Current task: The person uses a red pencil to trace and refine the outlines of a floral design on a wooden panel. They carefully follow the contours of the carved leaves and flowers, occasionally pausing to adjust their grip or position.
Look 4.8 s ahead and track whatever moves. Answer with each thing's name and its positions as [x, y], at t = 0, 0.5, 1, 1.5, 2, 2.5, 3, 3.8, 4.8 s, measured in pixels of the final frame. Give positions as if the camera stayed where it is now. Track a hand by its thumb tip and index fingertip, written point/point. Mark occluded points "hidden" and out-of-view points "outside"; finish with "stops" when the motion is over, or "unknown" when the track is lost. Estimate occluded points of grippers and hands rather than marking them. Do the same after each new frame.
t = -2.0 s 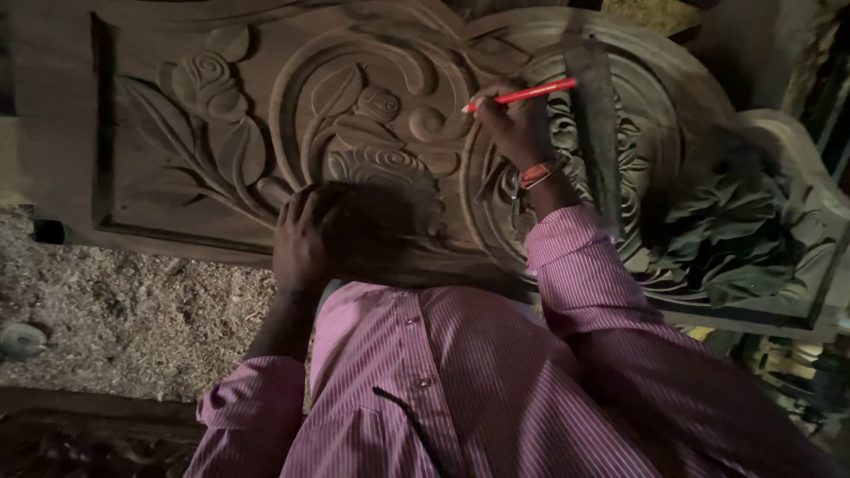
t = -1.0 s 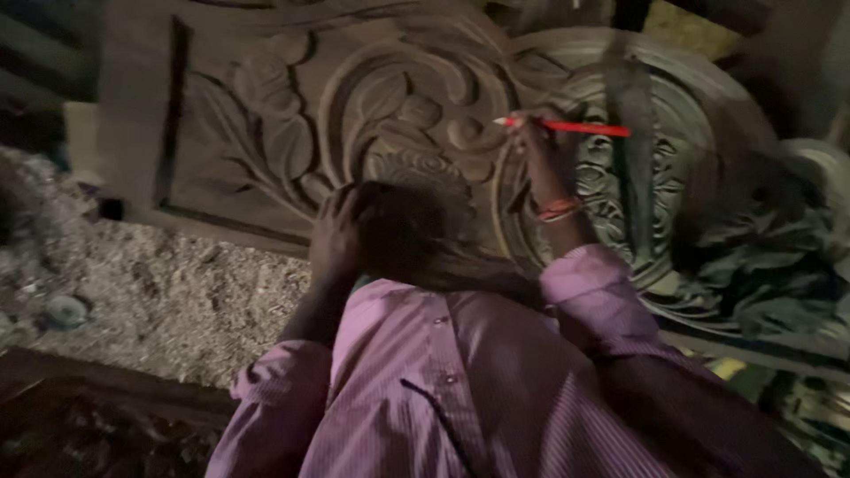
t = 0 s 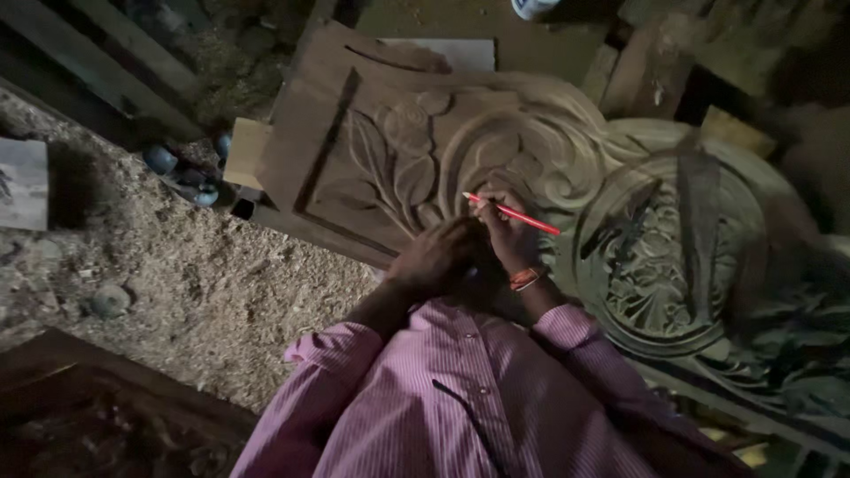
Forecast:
red pencil: [513, 214] [477, 184] [475, 190] [467, 200] [469, 179] [466, 183] [458, 189] [465, 185] [469, 177]
right hand: [485, 201]/[480, 200] [455, 174]/[448, 174] [448, 177]/[447, 174] [439, 194]/[432, 194] [445, 168]/[440, 162] [442, 169]/[437, 166] [430, 182]/[428, 183] [437, 176]/[434, 174] [445, 166]/[443, 158]

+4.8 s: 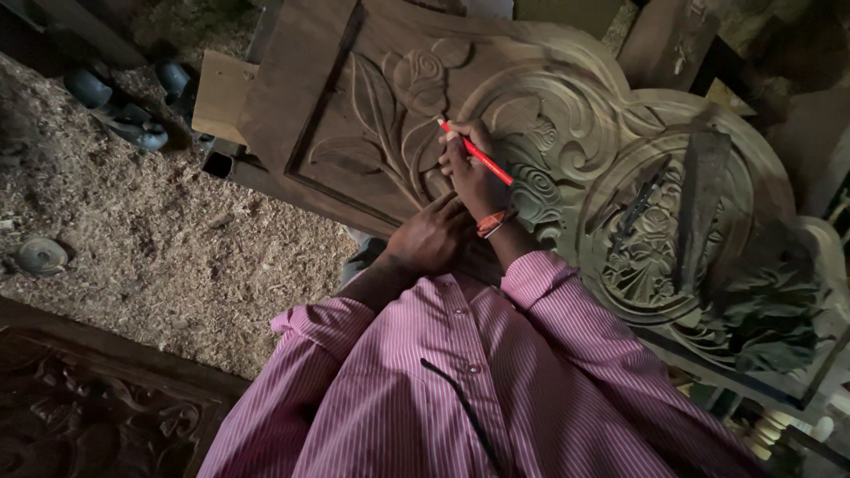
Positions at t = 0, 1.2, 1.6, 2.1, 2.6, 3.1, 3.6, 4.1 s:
red pencil: [475, 151] [436, 73] [428, 62] [436, 86] [449, 116] [442, 77] [418, 69] [436, 100]
left hand: [466, 243]/[480, 218] [487, 220]/[487, 197] [490, 214]/[487, 192] [487, 210]/[486, 184] [486, 210]/[490, 186] [488, 208]/[490, 181] [489, 209]/[488, 176] [484, 210]/[484, 183]
right hand: [450, 137]/[448, 127] [411, 71]/[397, 65] [401, 59]/[389, 60] [411, 82]/[403, 82] [423, 115]/[413, 114] [417, 76]/[404, 73] [394, 66]/[387, 61] [413, 98]/[406, 100]

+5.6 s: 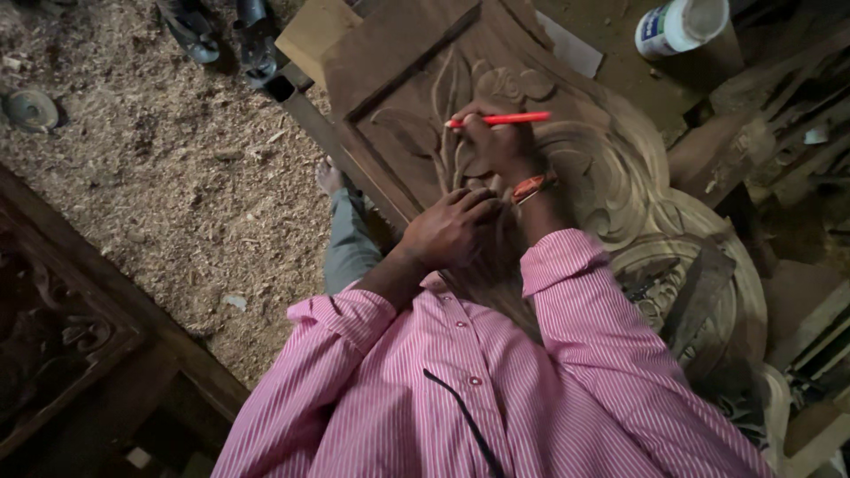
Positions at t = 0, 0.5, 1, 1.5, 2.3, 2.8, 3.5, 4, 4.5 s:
red pencil: [499, 119] [434, 111] [449, 106] [473, 130] [438, 128] [493, 144] [551, 291] [532, 299] [527, 309]
left hand: [479, 247]/[490, 225] [483, 248]/[490, 231] [475, 246]/[493, 224] [480, 244]/[492, 225] [477, 247]/[487, 225] [479, 252]/[494, 229] [498, 236]/[507, 216] [478, 275]/[514, 251] [470, 270]/[515, 257]
right hand: [467, 118]/[458, 121] [403, 115]/[397, 110] [422, 120]/[417, 119] [445, 145]/[438, 149] [410, 129]/[407, 124] [462, 150]/[451, 150] [541, 273]/[549, 255] [525, 295]/[544, 273] [526, 296]/[549, 286]

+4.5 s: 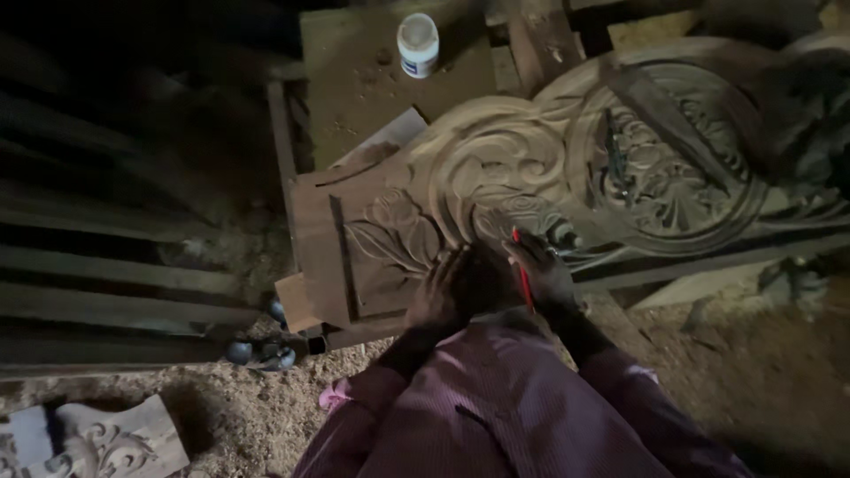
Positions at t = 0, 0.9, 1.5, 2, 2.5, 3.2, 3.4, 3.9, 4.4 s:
red pencil: [522, 268] [518, 261] [537, 262] [670, 226] [619, 142] [592, 148] [589, 168] [588, 216] [622, 246]
left hand: [471, 296]/[475, 258] [469, 305]/[470, 280] [455, 310]/[443, 277] [441, 303]/[420, 266] [423, 271]/[407, 258] stops
right hand: [513, 263]/[508, 243] [509, 254]/[508, 236] [521, 251]/[522, 225] [647, 215]/[635, 209] [601, 134]/[593, 136] [575, 144]/[566, 147] [570, 162]/[559, 167] [568, 219]/[564, 218] [597, 253]/[601, 252]

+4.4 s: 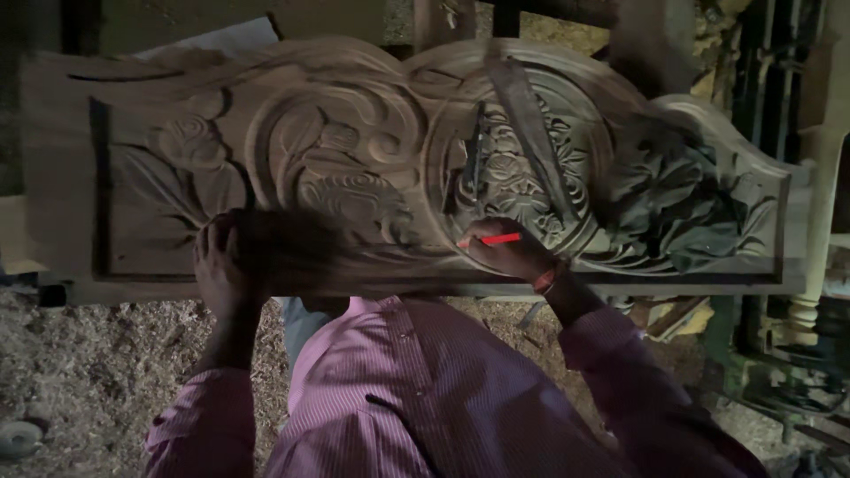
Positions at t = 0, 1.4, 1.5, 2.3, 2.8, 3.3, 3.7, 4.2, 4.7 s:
red pencil: [489, 240] [463, 225] [465, 220] [472, 202] [469, 205] [460, 206] [481, 201] [471, 197] [471, 206]
left hand: [265, 238]/[240, 216] [273, 244]/[267, 223] [279, 242]/[271, 222] [306, 231]/[289, 216] [303, 228]/[286, 216] [302, 229]/[286, 217] [301, 227]/[283, 219] [301, 228]/[282, 218] [290, 229]/[279, 216]
right hand: [465, 244]/[469, 243] [442, 209]/[441, 198] [448, 199]/[446, 187] [452, 184]/[450, 175] [444, 189]/[447, 183] [438, 187]/[437, 178] [459, 181]/[458, 175] [452, 181]/[452, 169] [447, 187]/[450, 174]

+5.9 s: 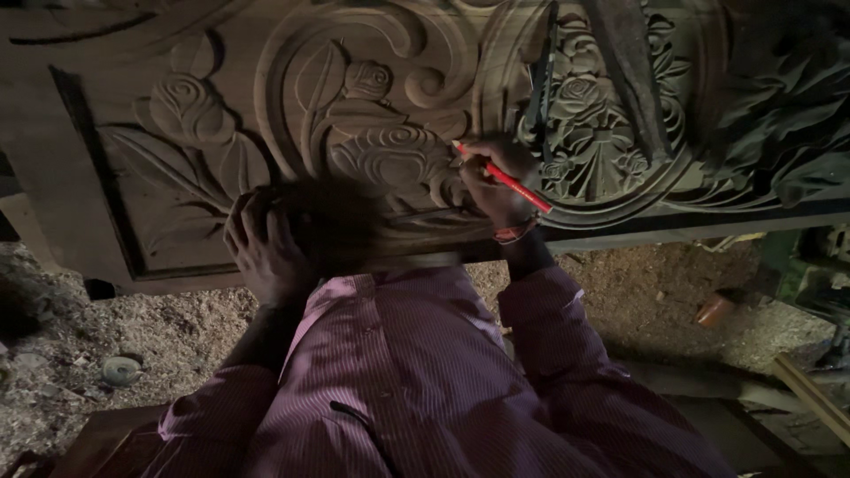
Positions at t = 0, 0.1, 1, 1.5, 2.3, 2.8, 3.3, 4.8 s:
red pencil: [501, 175] [500, 176] [487, 165] [485, 165] [489, 164] [496, 163] [498, 165] [490, 168]
right hand: [468, 155]/[469, 144] [467, 155]/[467, 146] [451, 150]/[451, 134] [451, 142]/[451, 127] [458, 136]/[462, 126] [477, 131]/[476, 117] [466, 150]/[470, 136] [452, 153]/[455, 135]

